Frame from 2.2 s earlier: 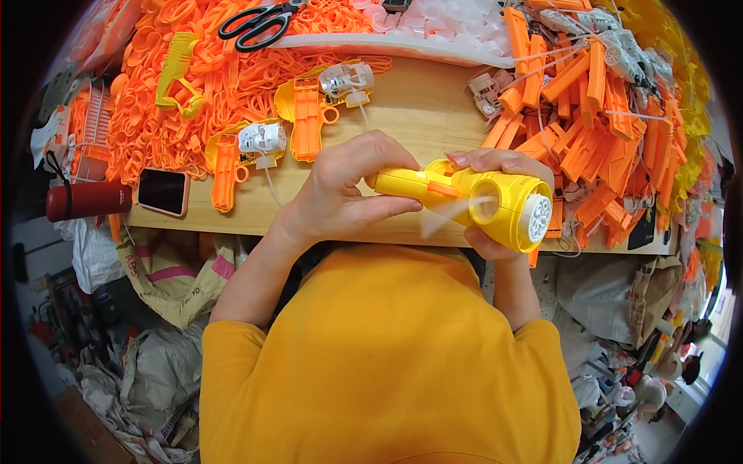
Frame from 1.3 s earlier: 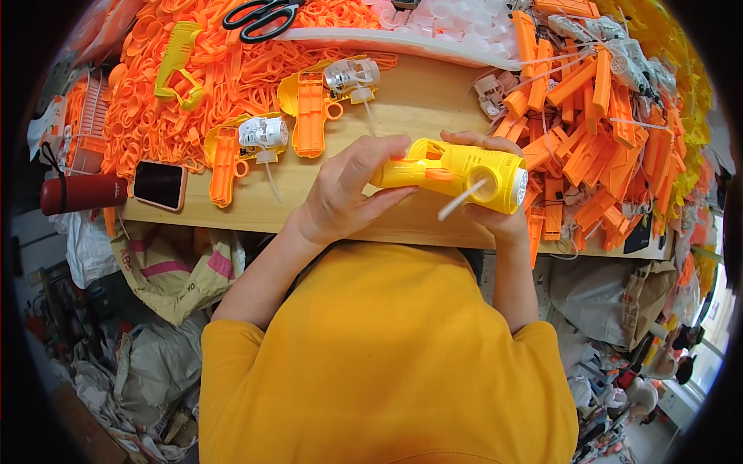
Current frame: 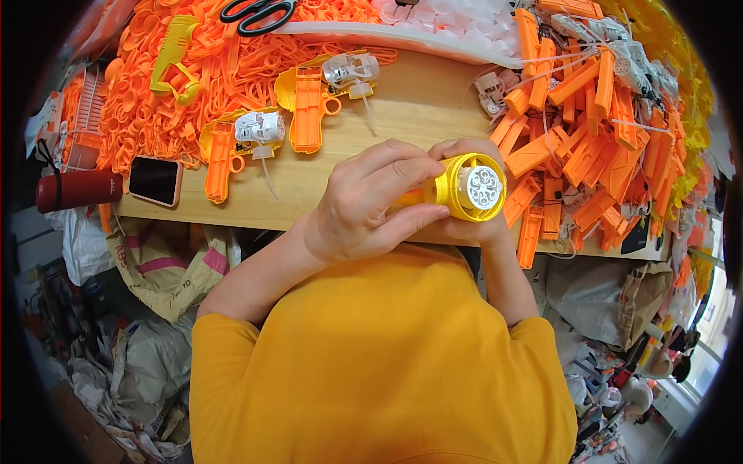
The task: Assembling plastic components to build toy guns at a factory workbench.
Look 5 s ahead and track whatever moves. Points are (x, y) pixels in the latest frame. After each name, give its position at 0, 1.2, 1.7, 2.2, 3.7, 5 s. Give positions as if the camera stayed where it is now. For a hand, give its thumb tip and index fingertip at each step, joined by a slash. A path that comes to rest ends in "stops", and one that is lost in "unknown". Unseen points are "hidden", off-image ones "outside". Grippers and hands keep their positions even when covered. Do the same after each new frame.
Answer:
yellow toy bubble gun: (462, 189) (468, 190) (472, 185) (453, 169) (417, 176) (411, 196)
large orange nozzle ring: hidden hidden hidden hidden outside (384, 159)
left hand: (437, 207)/(439, 167) (407, 216)/(398, 197) (409, 220)/(391, 188) (398, 194)/(388, 173) (232, 10)/(221, 5) (385, 183)/(403, 136)
right hand: (426, 208)/(452, 145) (469, 225)/(495, 163) (483, 215)/(494, 144) (440, 162)/(456, 111) (404, 177)/(400, 137) (391, 217)/(387, 166)

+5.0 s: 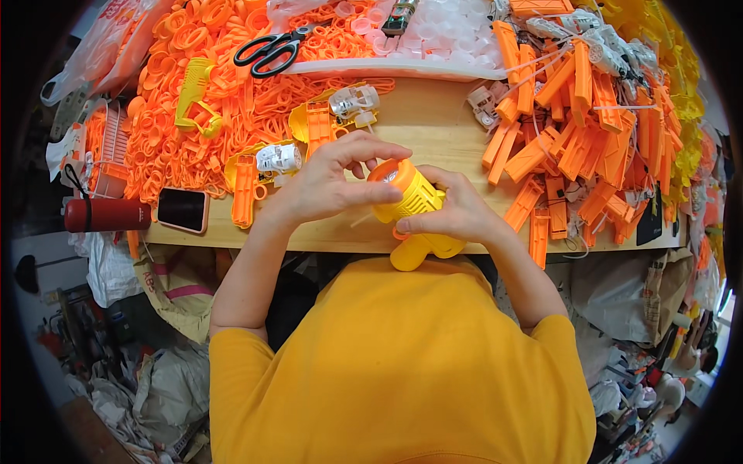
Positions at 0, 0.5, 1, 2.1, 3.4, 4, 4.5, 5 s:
yellow toy bubble gun: (418, 209) (414, 214) (409, 229) (403, 184) (416, 186) (413, 189) (390, 179) (390, 205)
large orange nozzle ring: (390, 177) (388, 184) (383, 217) hidden hidden hidden hidden hidden
large orange dome cap: hidden hidden hidden hidden hidden (154, 99) (366, 162) hidden
yellow gun shell half: (194, 93) (194, 93) (194, 93) (194, 93) (208, 74) (196, 91) stops
left hand: (393, 199)/(404, 155) (390, 202)/(408, 165) (401, 190)/(426, 170) (372, 128)/(396, 142) (228, 64)/(198, 61) (171, 67)/(170, 70) (395, 98)/(378, 121) (427, 147)/(408, 155)
right hand: (401, 230)/(395, 185) (398, 232)/(393, 195) (395, 247)/(389, 207) (435, 194)/(418, 150) (398, 211)/(411, 154) (392, 214)/(409, 158) (363, 203)/(382, 147) (366, 210)/(376, 172)

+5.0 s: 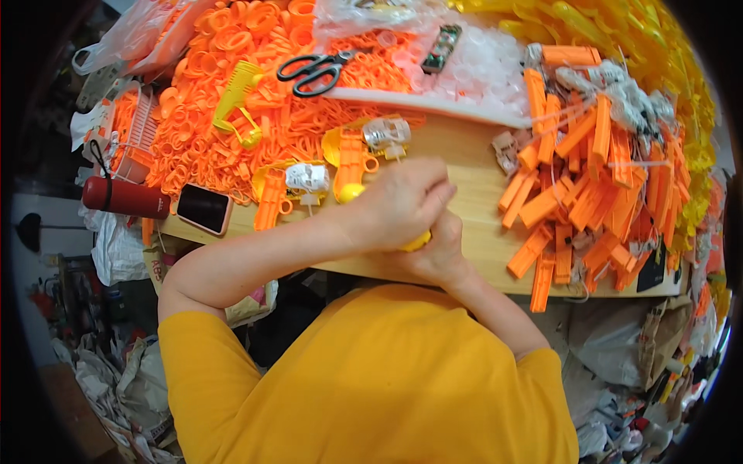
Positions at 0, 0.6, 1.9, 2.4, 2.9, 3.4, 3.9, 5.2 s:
yellow toy bubble gun: (409, 238) (342, 212) (432, 211) (441, 229) (450, 231) (442, 251) (433, 258) (451, 237)
large orange nozzle ring: hidden hidden hidden (427, 277) (439, 275) (439, 300) (434, 307) (443, 276)
large orange dome cap: hidden hidden (451, 201) (464, 182) (471, 198) (449, 200) (437, 204) (466, 192)
small orange handle cap: hidden hidden hidden (371, 154) (393, 175) (380, 211) hidden (418, 178)
left hand: (450, 189)/(431, 194) (427, 218)/(411, 218) (202, 96)/(202, 87) (359, 144)/(368, 128) (395, 181)/(407, 157) (385, 179)/(398, 183) (385, 185)/(394, 202) (247, 83)/(239, 84)
right hand: (385, 239)/(399, 206) (378, 248)/(385, 226) (415, 219)/(443, 184) (451, 193)/(441, 180) (447, 213)/(455, 188) (446, 215)/(428, 204) (432, 227)/(412, 213) (469, 194)/(443, 196)

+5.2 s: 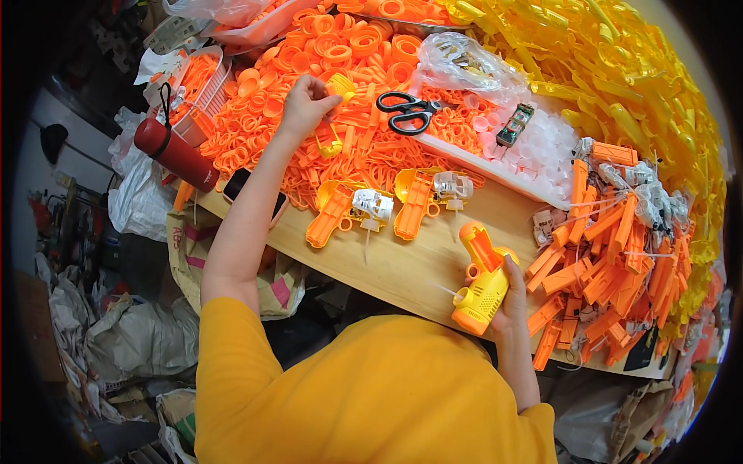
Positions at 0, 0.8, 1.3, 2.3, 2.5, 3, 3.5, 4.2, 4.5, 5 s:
yellow toy bubble gun: (483, 290) (484, 293) (493, 290) (471, 284) (459, 293) (464, 292) (509, 265) (494, 268) (486, 272) (517, 263)
large orange nozzle ring: (468, 322) (465, 324) (473, 320) (484, 329) (480, 330) (483, 327) (513, 311) (489, 318) (482, 323) (505, 303)
large orange dome cap: (506, 254) (506, 260) (516, 256) (465, 220) (471, 219) (488, 216) (504, 213) (496, 220) (493, 230) (535, 228)
small orange handle cap: (469, 232) (469, 235) (485, 226) (417, 263) (405, 273) (409, 278) (447, 231) (442, 224) (442, 229) (496, 208)
narrow orange trim piece: hidden (350, 110) (373, 122) (496, 239) (488, 277) (478, 272) hidden hidden hidden hidden
left hand: (341, 95)/(331, 93) (345, 113)/(340, 105) (365, 127)/(369, 115) (493, 247)/(499, 235) (489, 277)/(487, 270) (482, 258)/(496, 251) (479, 259)/(495, 217) (455, 252)/(472, 194) (449, 259)/(473, 200) (249, 111)/(249, 110)
right hand: (509, 256)/(484, 253) (507, 260)/(485, 256) (526, 265)/(496, 253) (513, 258)/(463, 258) (506, 252)/(447, 261) (493, 257)/(454, 254) (534, 246)/(499, 231) (524, 253)/(482, 243) (512, 276)/(468, 258) (538, 263)/(509, 247)

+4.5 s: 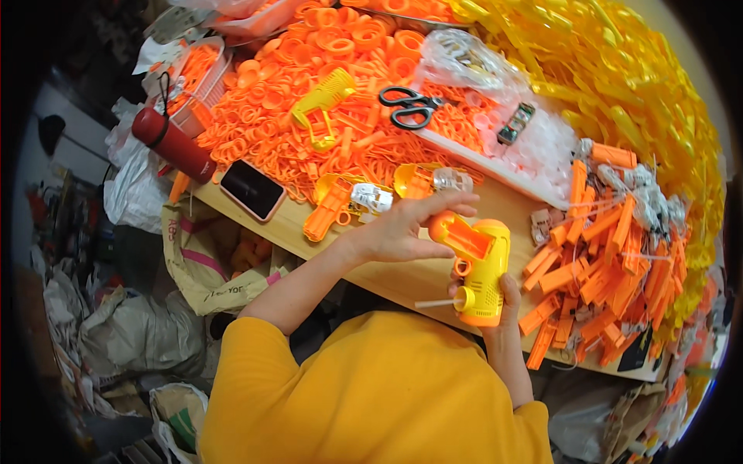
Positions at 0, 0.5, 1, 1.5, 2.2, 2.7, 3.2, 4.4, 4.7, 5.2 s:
yellow toy bubble gun: (484, 269) (515, 261) (511, 258) (529, 259) (530, 256) (529, 260) (529, 259) (530, 248) (530, 240) (453, 270)
large orange nozzle ring: (479, 320) (502, 301) (499, 298) (509, 294) (496, 287) (498, 290) (498, 290) (487, 278) (491, 274) (473, 298)
large orange dome cap: (492, 227) (533, 226) (528, 223) (552, 226) (559, 232) (559, 235) (562, 231) (564, 226) (561, 212) (484, 228)
small orange handle cap: (441, 225) (494, 206) (490, 203) (516, 195) (521, 196) (524, 202) (522, 195) (525, 183) (516, 173) (462, 235)
small orange collar ring: hidden hidden hidden (305, 97) (403, 181) (430, 206) (456, 231) (491, 246) (494, 241) hidden
left hand: (449, 255)/(473, 196) (249, 102)/(249, 100) (262, 90)/(260, 83) (294, 91)/(299, 94) (407, 187)/(414, 178) (418, 217)/(415, 207) (454, 234)/(455, 222) (497, 288)/(495, 237) (491, 276)/(492, 231) (441, 292)/(461, 255)
right hand: (510, 273)/(466, 255) (536, 261)/(508, 244) (532, 256)/(506, 243) (548, 258)/(524, 238) (532, 258)/(520, 240) (536, 261)/(522, 242) (542, 259)/(520, 237) (523, 250)/(520, 229) (523, 243)/(513, 224) (450, 284)/(454, 248)

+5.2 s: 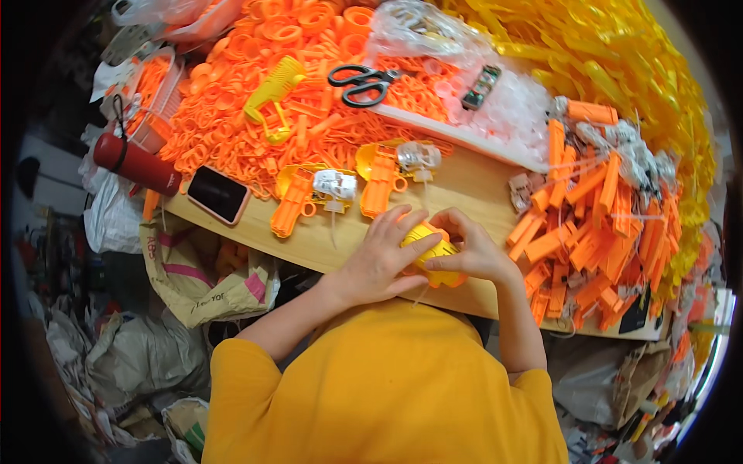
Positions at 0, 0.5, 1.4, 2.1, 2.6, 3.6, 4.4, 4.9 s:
yellow toy bubble gun: (430, 249) (402, 227) (414, 226) stops
large orange nozzle ring: (455, 276) (457, 257) (459, 223) stops
large orange dome cap: (456, 202) (378, 226) stops
small orange handle cap: (433, 212) (384, 276) stops
yellow gun shell half: hidden hidden (267, 72) (281, 200) (326, 293) hidden hidden hidden
small brass-colored strip: hidden hidden hidden (458, 36) (500, 47) (477, 85) (441, 24) (462, 69)
left hand: (421, 274)/(436, 233) (306, 118)/(293, 97) (267, 78)/(259, 71) (253, 206)/(305, 185) (330, 276)/(320, 264) (336, 262)/(336, 245) (278, 141)/(279, 128) (307, 90)/(309, 79)
right hand: (429, 263)/(429, 225) (425, 236)/(415, 208) (439, 45)/(441, 41) (458, 32)/(464, 32) (507, 43)/(511, 46) (490, 84)/(492, 87) (448, 23)/(454, 28) (478, 72)/(481, 74)

